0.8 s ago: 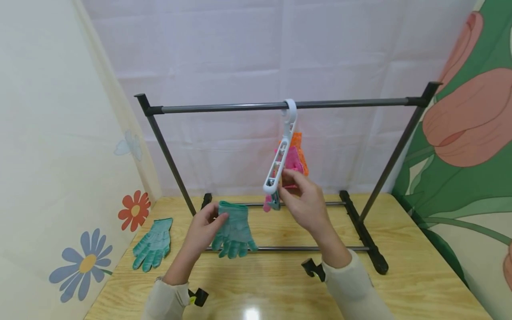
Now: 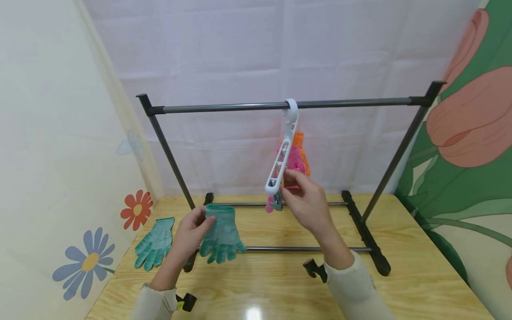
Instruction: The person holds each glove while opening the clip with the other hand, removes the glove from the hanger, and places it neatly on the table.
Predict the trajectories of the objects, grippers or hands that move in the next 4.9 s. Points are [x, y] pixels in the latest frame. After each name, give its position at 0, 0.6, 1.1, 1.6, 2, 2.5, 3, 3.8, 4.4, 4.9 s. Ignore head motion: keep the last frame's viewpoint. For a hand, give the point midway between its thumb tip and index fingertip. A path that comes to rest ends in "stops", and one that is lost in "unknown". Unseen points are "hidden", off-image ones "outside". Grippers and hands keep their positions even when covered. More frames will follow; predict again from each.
teal glove: [222, 234] [212, 238] [203, 240] [198, 241] [191, 241] [185, 240] [180, 239] [178, 235] [181, 233] [183, 230]
left hand: [216, 220] [206, 224] [198, 224] [191, 224] [182, 222] [173, 221] [171, 222] [172, 213] [176, 212] [177, 211]

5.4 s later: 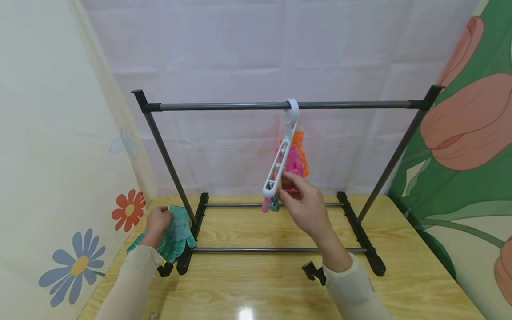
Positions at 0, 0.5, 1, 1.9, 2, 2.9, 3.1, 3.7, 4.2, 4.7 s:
teal glove: [177, 232] [179, 243] stops
left hand: [170, 211] [166, 211] [169, 207] [172, 209] [173, 210] [182, 212] [186, 213] [199, 209] [212, 205] [225, 202]

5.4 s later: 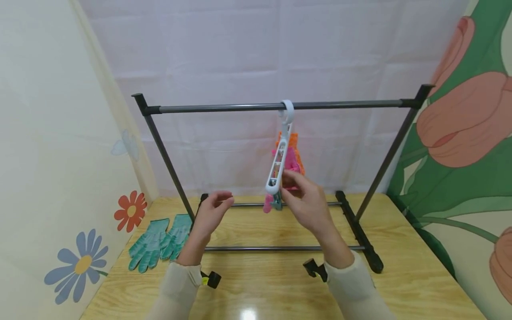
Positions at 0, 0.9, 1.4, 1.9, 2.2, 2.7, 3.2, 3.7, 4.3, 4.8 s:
pink glove: [289, 165] [289, 165] [289, 165] [285, 177] [284, 180] [279, 192] [276, 196] stops
left hand: [236, 197] [256, 190] [270, 184] [273, 181] [272, 179] [273, 179] [271, 183] [272, 184] stops
right hand: [283, 182] [284, 182] [278, 181] [275, 180] [274, 179] [274, 180] [275, 181] [279, 182] [291, 169] [284, 165]

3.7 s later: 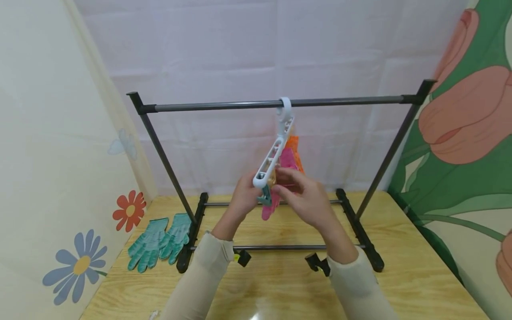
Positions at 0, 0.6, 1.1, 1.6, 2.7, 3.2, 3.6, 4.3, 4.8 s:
pink glove: [274, 197] [275, 193] [275, 196] [275, 199] [270, 205] [266, 208] [259, 211] [250, 214] [243, 217]
left hand: [271, 183] [270, 185] [270, 186] [273, 185] [275, 182] [272, 189] [264, 193] [255, 200] [245, 204]
right hand: [277, 181] [289, 168] [282, 164] [279, 163] [281, 160] [282, 160] [280, 163] stops

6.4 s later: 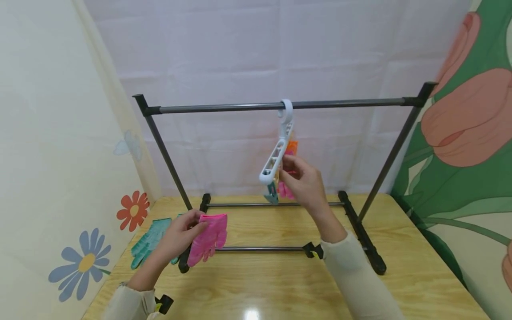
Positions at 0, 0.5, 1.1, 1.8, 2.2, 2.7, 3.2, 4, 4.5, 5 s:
pink glove: [209, 236] [192, 240] [168, 257] [154, 267] [143, 281] stops
left hand: [211, 224] [187, 230] [168, 240] [152, 251] [145, 260] [145, 261] unknown

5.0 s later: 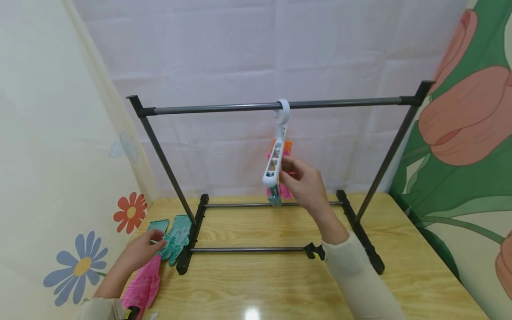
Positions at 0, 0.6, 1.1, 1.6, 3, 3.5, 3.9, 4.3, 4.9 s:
left hand: [167, 241] [176, 235] [185, 231] [195, 228] [224, 212] [232, 208] [237, 205] [244, 200] [256, 190]

